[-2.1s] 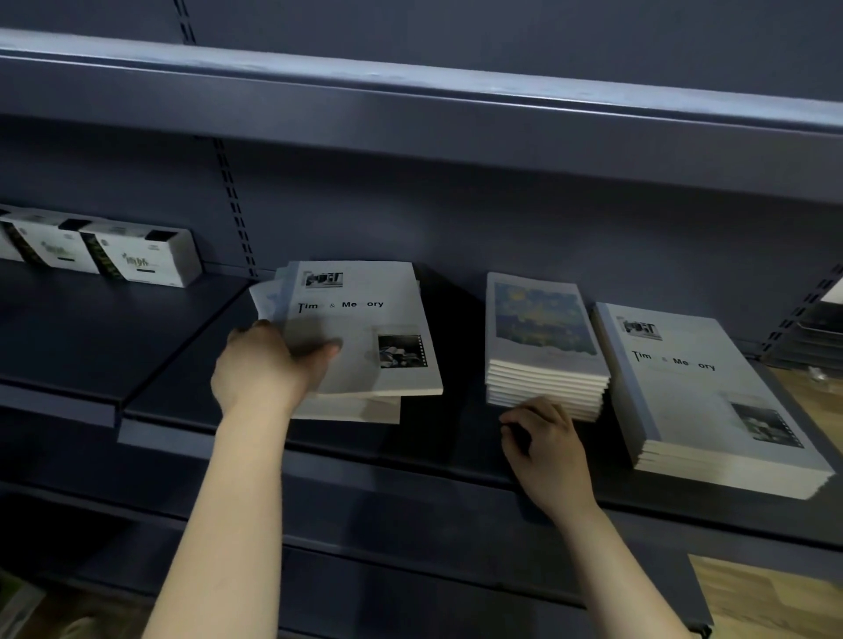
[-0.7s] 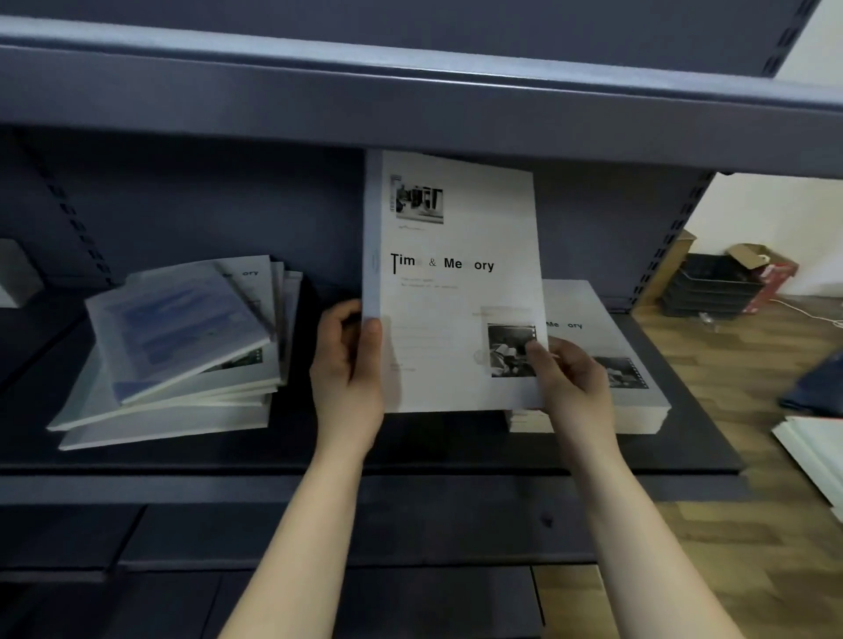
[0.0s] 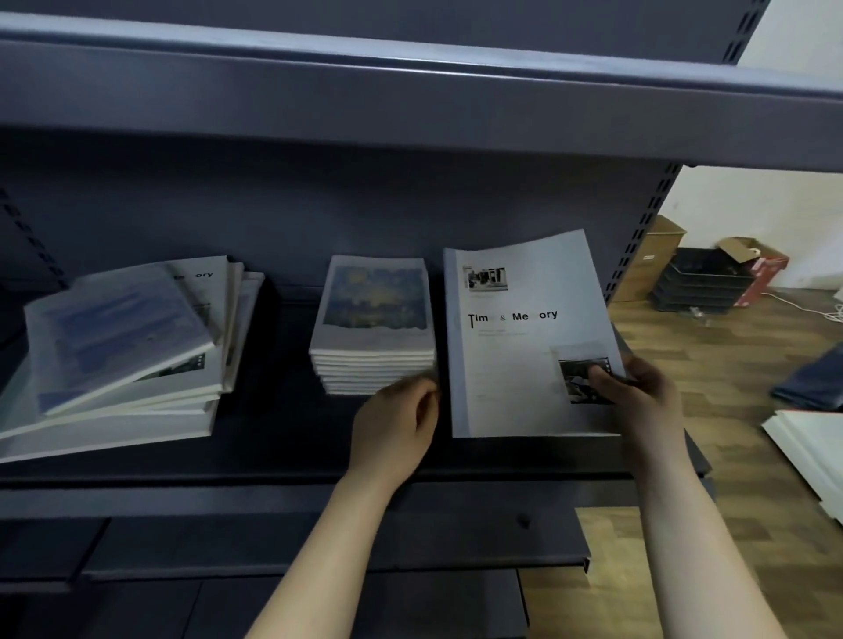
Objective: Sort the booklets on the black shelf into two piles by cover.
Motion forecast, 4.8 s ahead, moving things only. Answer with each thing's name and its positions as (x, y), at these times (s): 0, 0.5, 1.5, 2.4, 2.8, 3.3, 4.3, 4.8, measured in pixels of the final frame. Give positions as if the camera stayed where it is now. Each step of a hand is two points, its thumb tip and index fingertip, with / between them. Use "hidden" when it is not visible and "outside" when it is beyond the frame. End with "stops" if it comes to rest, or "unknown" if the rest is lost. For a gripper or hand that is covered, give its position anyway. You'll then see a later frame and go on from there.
small blue Want to do booklet: (113, 335) (113, 335) (113, 335) (113, 335) (113, 335) (150, 325) (184, 294) (335, 302)
left hand: (434, 394)/(439, 399) (440, 411)/(442, 406) (436, 410)/(441, 405) (418, 401)/(424, 394) (298, 353)/(303, 346) (111, 359)/(89, 347) (82, 312)/(86, 305) (254, 321)/(256, 306)
right hand: (589, 373)/(588, 364) (601, 370)/(615, 383) (556, 427)/(568, 360) (528, 418)/(535, 374) (420, 396)/(413, 382) (344, 422)/(335, 417) (348, 413)/(336, 408) (381, 341)/(380, 328)

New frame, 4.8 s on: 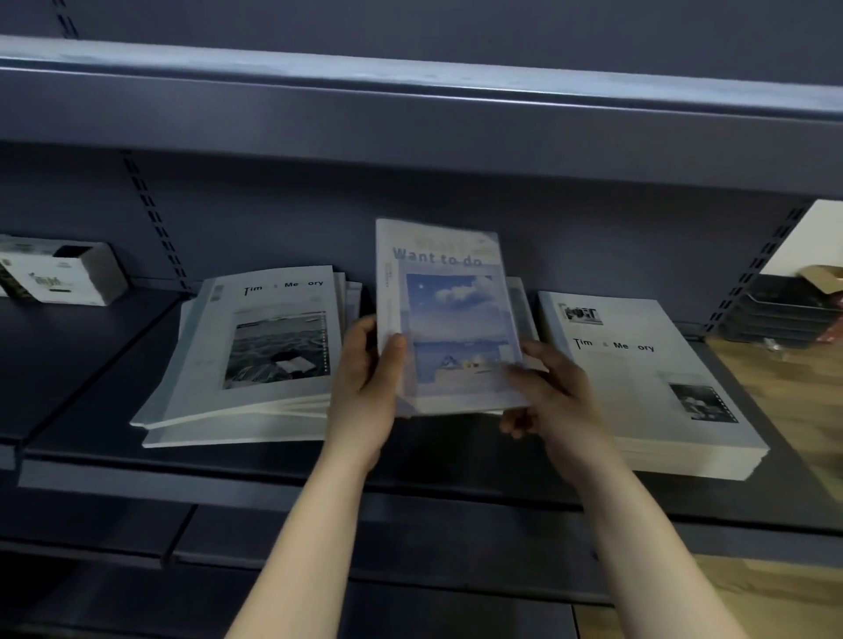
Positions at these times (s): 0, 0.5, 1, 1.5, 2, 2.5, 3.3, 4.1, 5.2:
small blue Want to do booklet: (448, 318) (494, 329) (493, 335) (485, 321) stops
Time & Memory booklet with sea photo: (257, 340) (257, 340) (257, 340) (257, 340) (257, 340) (257, 340) (258, 336) (258, 307) (631, 318)
left hand: (395, 334)/(396, 319) (423, 404)/(429, 413) (422, 405)/(419, 409) (422, 406)/(419, 408) (423, 406)/(420, 408) (417, 415)/(419, 413) (245, 351)/(230, 349) (174, 334)/(170, 323) (516, 386)/(536, 396)
right hand: (510, 361)/(507, 348) (549, 354)/(546, 343) (493, 392)/(518, 356) (490, 375)/(507, 341) (485, 365)/(505, 332) (503, 400)/(499, 386) (421, 437)/(420, 432) (422, 437)/(419, 429) (699, 389)/(695, 377)

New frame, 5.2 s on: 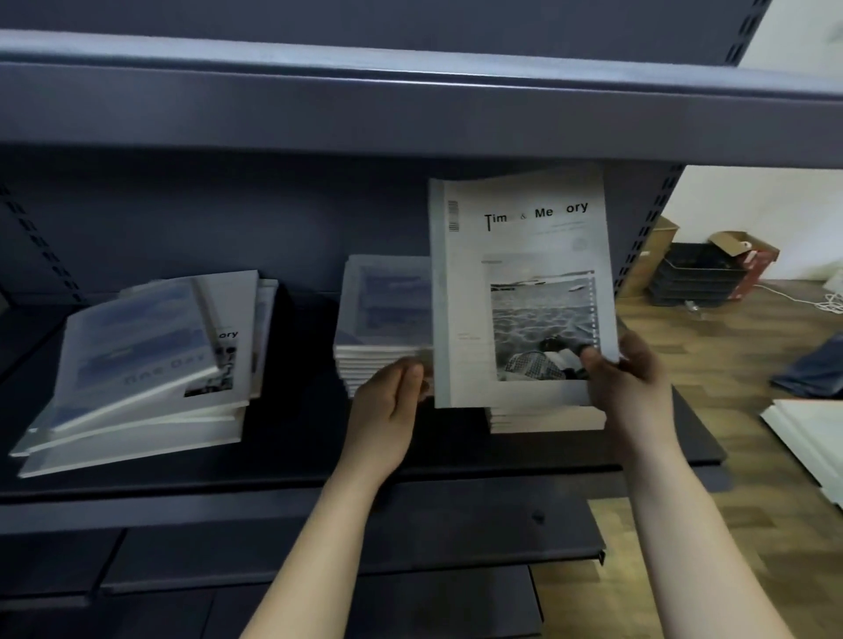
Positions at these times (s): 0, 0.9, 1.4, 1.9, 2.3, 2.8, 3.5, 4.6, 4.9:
Time & Memory booklet with sea photo: (524, 290) (540, 340) (542, 339) (541, 329) stops
small blue fine Day booklet: (136, 350) (136, 350) (136, 350) (136, 350) (136, 350) (136, 350) (136, 350) (133, 343) (129, 321)
left hand: (416, 366)/(437, 373) (437, 401)/(437, 418) (439, 403)/(436, 422) (438, 404)/(437, 419) (435, 405)/(438, 419) (437, 406)/(440, 416) (302, 378)/(310, 367) (142, 373)/(47, 366) (84, 351)/(75, 345)
right hand: (584, 350)/(580, 340) (605, 374)/(624, 355) (567, 411)/(583, 364) (560, 396)/(578, 352) (567, 410)/(577, 354) (568, 405)/(575, 362) (415, 410)/(408, 406) (320, 433)/(314, 425) (321, 434)/(313, 426)

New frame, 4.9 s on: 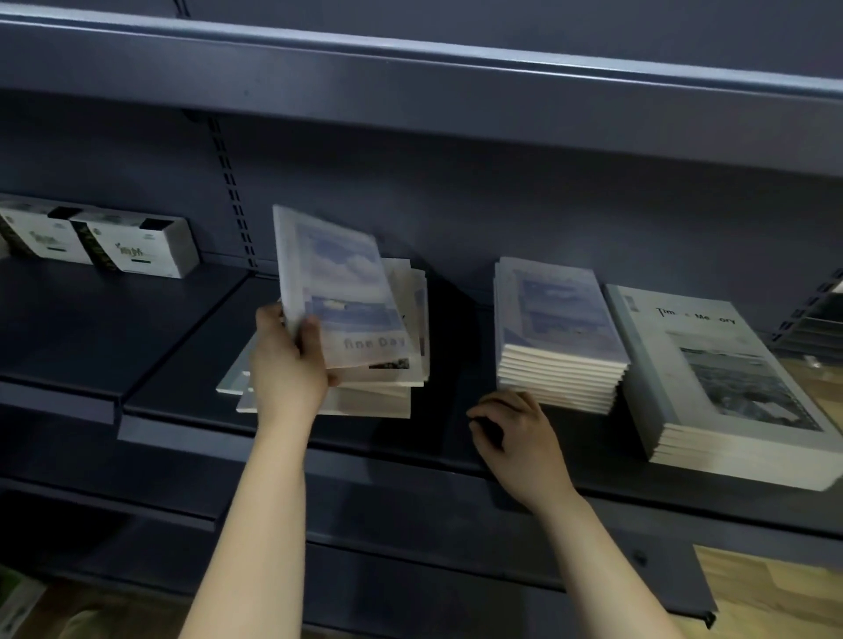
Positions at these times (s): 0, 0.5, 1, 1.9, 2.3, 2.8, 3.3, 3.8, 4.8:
small blue fine Day booklet: (340, 292) (512, 303) (574, 333) (561, 311) (559, 303) stops
Time & Memory booklet with beige spine and two photos: (403, 319) (403, 319) (403, 319) (403, 319) (403, 319) (403, 319) (403, 319) (345, 320) (393, 285)
left hand: (309, 313)/(297, 307) (456, 334)/(456, 320) (492, 387)/(497, 377) (488, 398)/(490, 386) (489, 396)/(490, 387) (492, 401)/(491, 391) (434, 360)/(429, 347) (345, 346)/(283, 343) (319, 326)/(318, 314)
right hand: (475, 427)/(468, 418) (560, 362)/(554, 352) (633, 353)/(629, 348) (559, 361)/(595, 319) (555, 351)/(587, 310) (576, 360)/(590, 349) (519, 413)/(516, 400) (489, 422)/(489, 415) (512, 405)/(497, 397)

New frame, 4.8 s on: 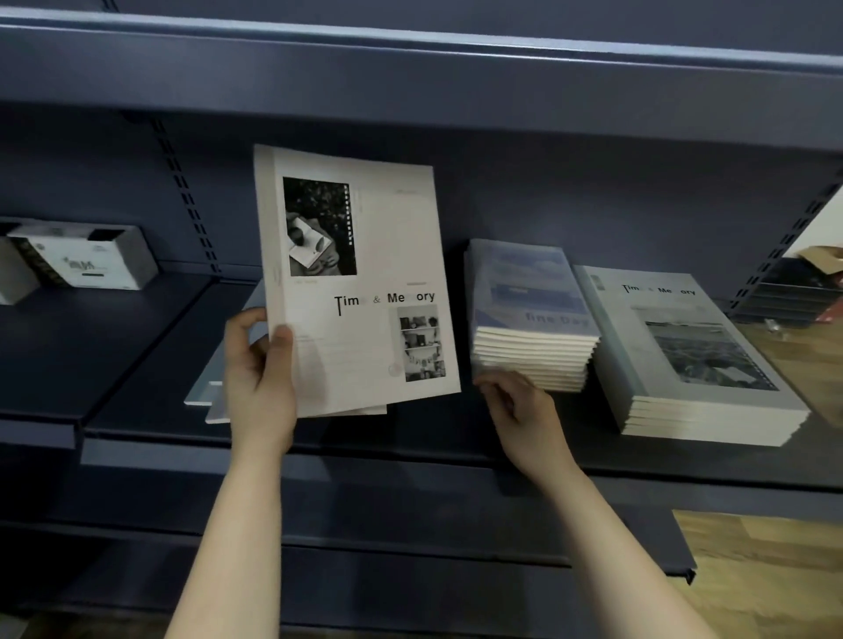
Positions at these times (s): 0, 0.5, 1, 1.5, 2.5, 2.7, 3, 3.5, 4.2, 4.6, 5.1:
Time & Memory booklet with beige spine and two photos: (358, 281) (541, 284) (686, 294) (686, 343) (687, 338) (683, 334) stops
left hand: (283, 328)/(280, 316) (464, 330)/(453, 314) (573, 365)/(576, 366) (572, 404)/(573, 406) (566, 406)/(567, 410) (566, 406)/(567, 408) (568, 406)/(568, 409) (550, 396)/(550, 404) (371, 360)/(377, 355) (348, 351)/(313, 346) (360, 345)/(297, 329)
right hand: (487, 391)/(472, 385) (602, 358)/(602, 339) (762, 358)/(763, 338) (768, 370)/(768, 372) (725, 424)/(733, 372) (722, 417)/(726, 367) (717, 414)/(720, 365) (709, 403)/(705, 382) (521, 405)/(511, 394) (495, 417)/(487, 410) (494, 417)/(488, 411)

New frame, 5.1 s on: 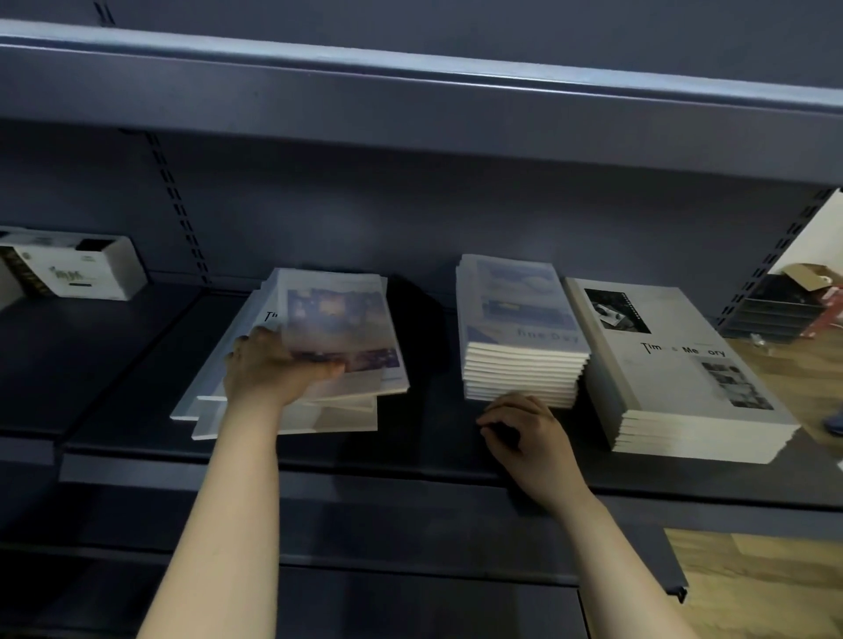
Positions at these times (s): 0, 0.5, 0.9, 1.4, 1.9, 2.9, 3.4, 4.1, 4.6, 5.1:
small booklet with sky lantern cover: (339, 332) (417, 293) (514, 310) (534, 326) (534, 326) (517, 299) stops
white Time & Memory booklet with blue spine: (261, 324) (261, 324) (261, 324) (261, 324) (261, 324) (261, 324) (261, 324) (261, 324) (300, 333) (307, 333)
left hand: (352, 360)/(288, 342) (360, 317)/(361, 307) (460, 331)/(459, 320) (450, 376)/(460, 377) (454, 390)/(454, 394) (453, 389)/(455, 391) (456, 391)/(458, 393) (390, 356)/(395, 345) (277, 356)/(251, 355) (245, 332)/(222, 339)
right hand: (486, 433)/(479, 427) (500, 398)/(489, 389) (563, 368)/(573, 334) (590, 343)/(594, 327) (540, 388)/(561, 335) (527, 347)/(543, 309) (531, 347)/(535, 332) (477, 413)/(472, 411) (454, 424)/(450, 420) (456, 425)/(452, 420)

